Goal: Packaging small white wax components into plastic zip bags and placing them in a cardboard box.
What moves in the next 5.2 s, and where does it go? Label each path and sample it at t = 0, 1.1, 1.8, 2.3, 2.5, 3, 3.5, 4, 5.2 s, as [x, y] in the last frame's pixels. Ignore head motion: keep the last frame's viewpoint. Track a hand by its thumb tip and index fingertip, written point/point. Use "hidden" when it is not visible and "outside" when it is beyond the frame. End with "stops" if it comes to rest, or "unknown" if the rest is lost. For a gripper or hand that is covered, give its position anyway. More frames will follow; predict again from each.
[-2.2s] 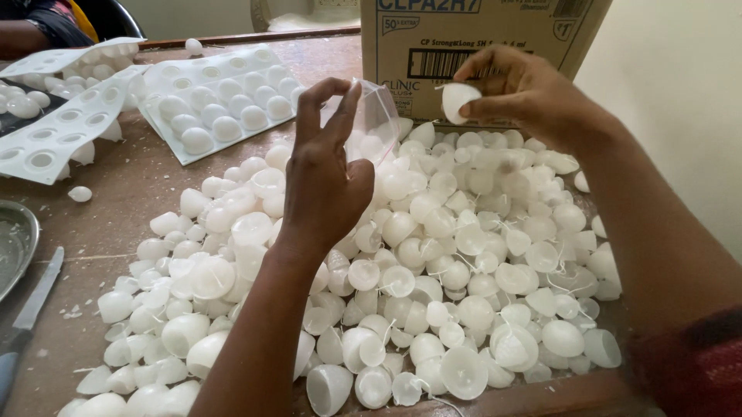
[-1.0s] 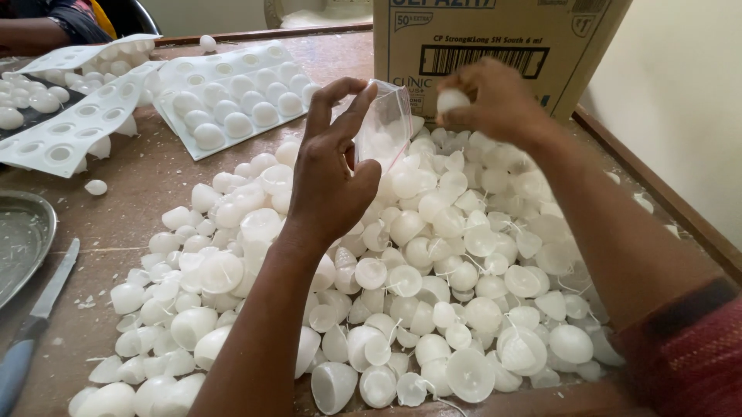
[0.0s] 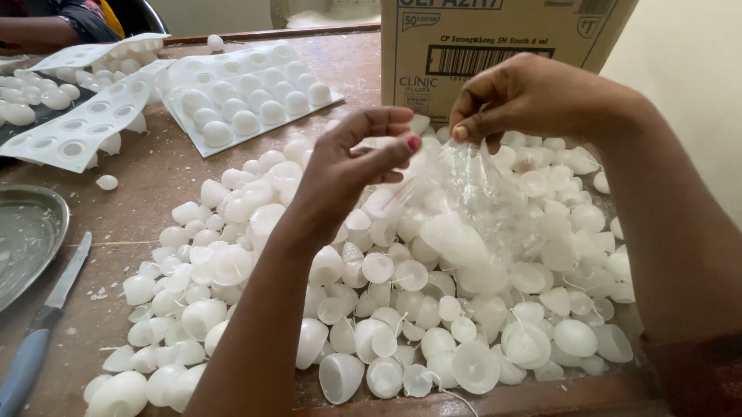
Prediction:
clear plastic zip bag: [461, 208] [400, 215] [392, 194] [415, 191] [411, 195] [416, 197] [419, 200] [427, 207] [441, 202]
left hand: [400, 139]/[403, 114] [425, 164]/[419, 143] [344, 138]/[379, 132] [389, 233]/[402, 194] [375, 182]/[360, 145] [380, 151]/[373, 148] [378, 170]/[374, 150] [420, 150]/[407, 140] [429, 135]/[419, 136]
right hand: [456, 137]/[457, 138] [424, 147]/[408, 148] [432, 141]/[432, 148] [446, 114]/[443, 122] [430, 131]/[430, 132] [444, 116]/[437, 119] [441, 133]/[441, 138] [438, 137]/[431, 141] [449, 128]/[445, 132]

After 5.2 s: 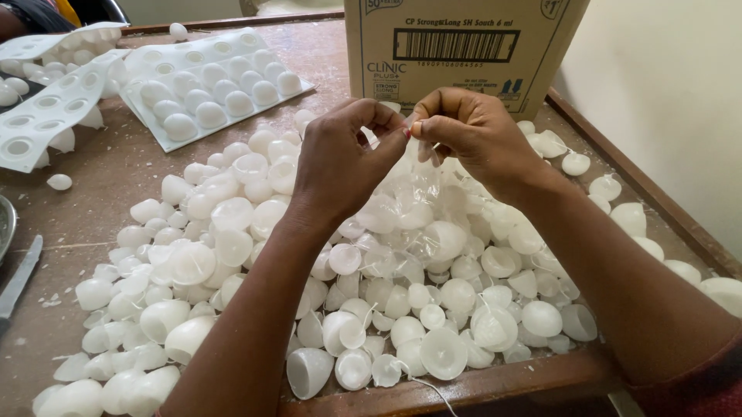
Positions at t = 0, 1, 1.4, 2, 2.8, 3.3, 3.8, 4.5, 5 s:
left hand: [401, 129]/[391, 131] [412, 133]/[397, 137] [410, 137]/[394, 139] [401, 130]/[389, 132] [402, 134]/[389, 139] [402, 140]/[389, 142] [399, 142]/[389, 145] [392, 142]/[381, 145] [389, 144]/[383, 148]
right hand: [421, 123]/[418, 127] [423, 128]/[419, 133] [424, 126]/[423, 133] [419, 118]/[413, 123] [423, 127]/[415, 129] [416, 131]/[414, 133] [416, 130]/[414, 135] [411, 137]/[403, 138] [413, 135]/[407, 135]

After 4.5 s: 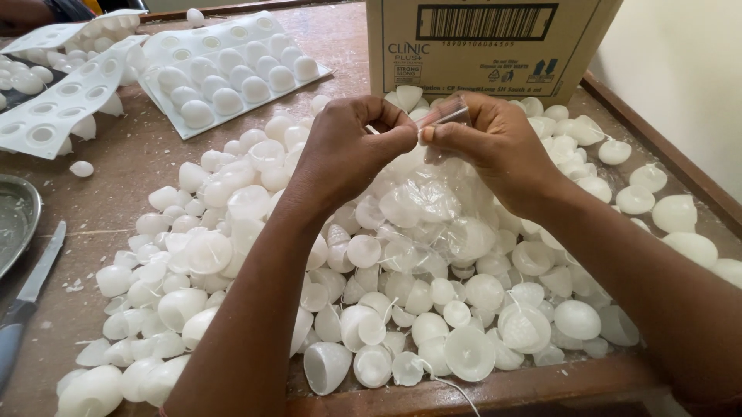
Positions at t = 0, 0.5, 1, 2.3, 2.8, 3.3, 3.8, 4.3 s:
clear plastic zip bag: [431, 195] [433, 192] [436, 194] [446, 186] stops
left hand: [413, 135]/[401, 138] [410, 138]/[404, 141] [414, 136]/[402, 136] [402, 120]/[394, 130] [406, 122]/[402, 117] [411, 121]/[408, 119] [408, 117]/[403, 121] [401, 116]/[395, 122]
right hand: [434, 131]/[425, 132] [436, 129]/[429, 129] [435, 132]/[432, 129] [454, 121]/[453, 118] [458, 116]/[457, 115] [448, 118]/[444, 116] stops

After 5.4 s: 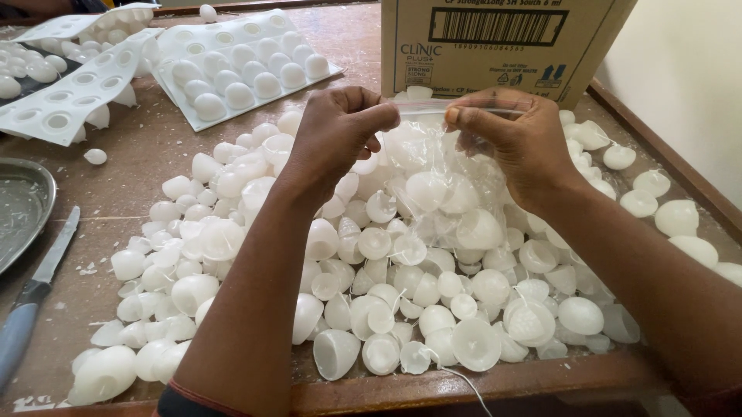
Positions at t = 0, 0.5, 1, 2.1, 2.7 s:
clear plastic zip bag: [443, 180] [444, 179] [439, 179] [437, 123] [284, 282]
left hand: [394, 112]/[389, 122] [389, 112]/[384, 120] [391, 108]/[392, 113] [421, 135]/[419, 86] [293, 355]/[165, 253]
right hand: [458, 116]/[455, 116] [459, 116]/[458, 117] [468, 124]/[459, 130] [460, 135]/[455, 81] [348, 315]/[321, 222]

